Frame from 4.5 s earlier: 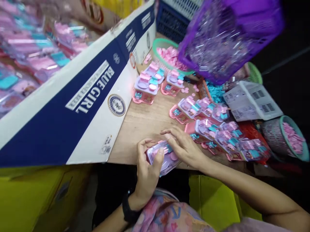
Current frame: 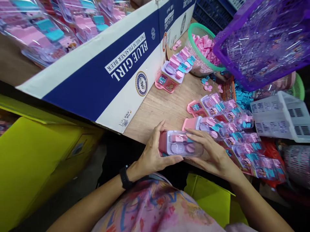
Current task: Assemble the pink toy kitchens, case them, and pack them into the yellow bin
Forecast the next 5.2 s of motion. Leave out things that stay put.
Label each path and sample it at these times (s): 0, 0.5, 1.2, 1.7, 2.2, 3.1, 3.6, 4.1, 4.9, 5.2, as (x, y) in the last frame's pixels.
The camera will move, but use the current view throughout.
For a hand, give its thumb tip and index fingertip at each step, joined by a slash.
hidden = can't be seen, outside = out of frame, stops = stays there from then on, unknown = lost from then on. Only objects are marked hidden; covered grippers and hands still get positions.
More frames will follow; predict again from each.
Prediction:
pink toy kitchen: (179, 144) (181, 140) (181, 140) (180, 140) (179, 139) (180, 140) (180, 142) (181, 140) (183, 144) (200, 140)
pink toy kitchen: (202, 127) (202, 127) (202, 127) (202, 127) (202, 127) (202, 127) (202, 127) (202, 127) (207, 126) (203, 109)
left hand: (183, 161)/(165, 121) (186, 143)/(175, 125) (184, 142)/(176, 129) (182, 140)/(176, 129) (180, 135)/(173, 132) (179, 132)/(171, 133) (181, 135)/(173, 129) (181, 133)/(174, 131) (178, 153)/(176, 132) (197, 145)/(198, 126)
right hand: (189, 156)/(187, 135) (191, 155)/(188, 133) (191, 120)/(177, 128) (182, 124)/(180, 129) (180, 126)/(183, 130) (181, 127)/(181, 128) (179, 127)/(180, 130) (180, 128)/(182, 130) (206, 135)/(217, 120) (206, 116)/(211, 100)

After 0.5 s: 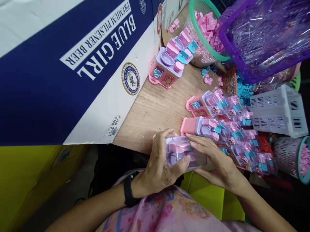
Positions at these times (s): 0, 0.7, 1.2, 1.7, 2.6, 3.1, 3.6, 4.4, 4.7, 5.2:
pink toy kitchen: (182, 152) (182, 151) (181, 151) (180, 149) (181, 150) (181, 152) (182, 151) (184, 154) (204, 149) (221, 136)
pink toy kitchen: (201, 128) (201, 128) (201, 128) (201, 128) (201, 128) (201, 128) (201, 128) (208, 128) (203, 107) (212, 101)
left hand: (189, 157)/(175, 132) (186, 155)/(177, 138) (184, 152)/(176, 137) (181, 146)/(173, 142) (180, 143)/(170, 143) (182, 145)/(172, 137) (182, 143)/(173, 140) (178, 164)/(175, 141) (200, 154)/(201, 131) (208, 100)/(211, 75)
right hand: (193, 166)/(191, 144) (193, 124)/(176, 132) (181, 128)/(180, 135) (180, 130)/(184, 136) (180, 130)/(181, 133) (178, 131)/(180, 136) (180, 132)/(183, 136) (208, 138)/(222, 122) (207, 115)/(214, 98) (237, 73)/(238, 65)

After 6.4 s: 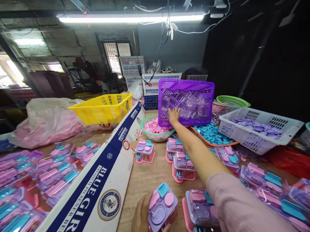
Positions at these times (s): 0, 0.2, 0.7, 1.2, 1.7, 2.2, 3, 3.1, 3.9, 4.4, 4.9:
pink toy kitchen: (158, 200) (161, 207) outside outside outside outside outside outside outside outside outside
clear plastic cover: hidden hidden (174, 144) outside outside outside outside outside outside outside outside
right hand: (169, 116)/(170, 109) (169, 116)/(172, 109) (184, 155)/(180, 137) outside outside outside outside outside outside (160, 216)/outside (162, 228)/outside

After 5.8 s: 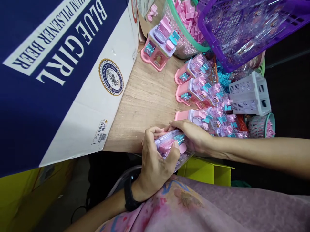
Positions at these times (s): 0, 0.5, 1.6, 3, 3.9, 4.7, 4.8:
pink toy kitchen: (172, 146) (171, 147) (173, 153) (167, 116) (180, 99) stops
pink toy kitchen: (159, 46) (159, 46) (159, 46) (159, 46) (150, 89) (160, 133) (163, 137)
clear plastic cover: (174, 146) (173, 148) (175, 153) (171, 111) (186, 96) stops
clear plastic cover: hidden hidden hidden hidden hidden (181, 129) (172, 138)
left hand: (174, 143)/(164, 134) (175, 141)/(164, 135) (176, 141)/(171, 136) (177, 95)/(168, 86) (161, 94)/(152, 69) (173, 147)/(146, 115) (174, 151)/(147, 119)
right hand: (168, 124)/(169, 132) (170, 126)/(171, 131) (171, 123)/(173, 135) (170, 125)/(173, 99) (211, 26)/(217, 8) (203, 130)/(203, 127) (194, 134)/(192, 130)

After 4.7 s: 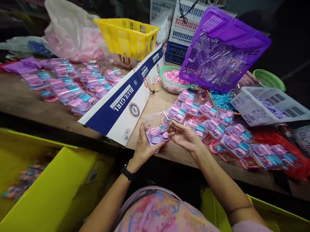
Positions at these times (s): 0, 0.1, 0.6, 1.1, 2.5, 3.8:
clear plastic cover: (158, 122) (157, 130) (159, 132) (159, 140) (159, 139) (161, 142)
left hand: (164, 143)/(144, 120) (163, 143)/(143, 120) (159, 141)/(151, 121) (163, 153)/(147, 131) (159, 138)/(153, 133) (157, 137)/(155, 134)
right hand: (170, 122)/(172, 121) (168, 126)/(169, 126) (155, 142)/(159, 121) (160, 151)/(159, 129) (164, 118)/(162, 128) (160, 132)/(161, 135)

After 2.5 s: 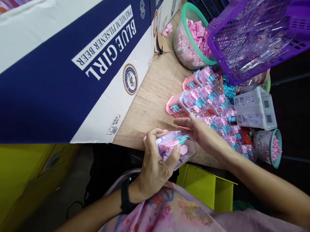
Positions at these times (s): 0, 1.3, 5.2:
right hand: (189, 115)/(174, 123) (170, 127)/(172, 134) unknown

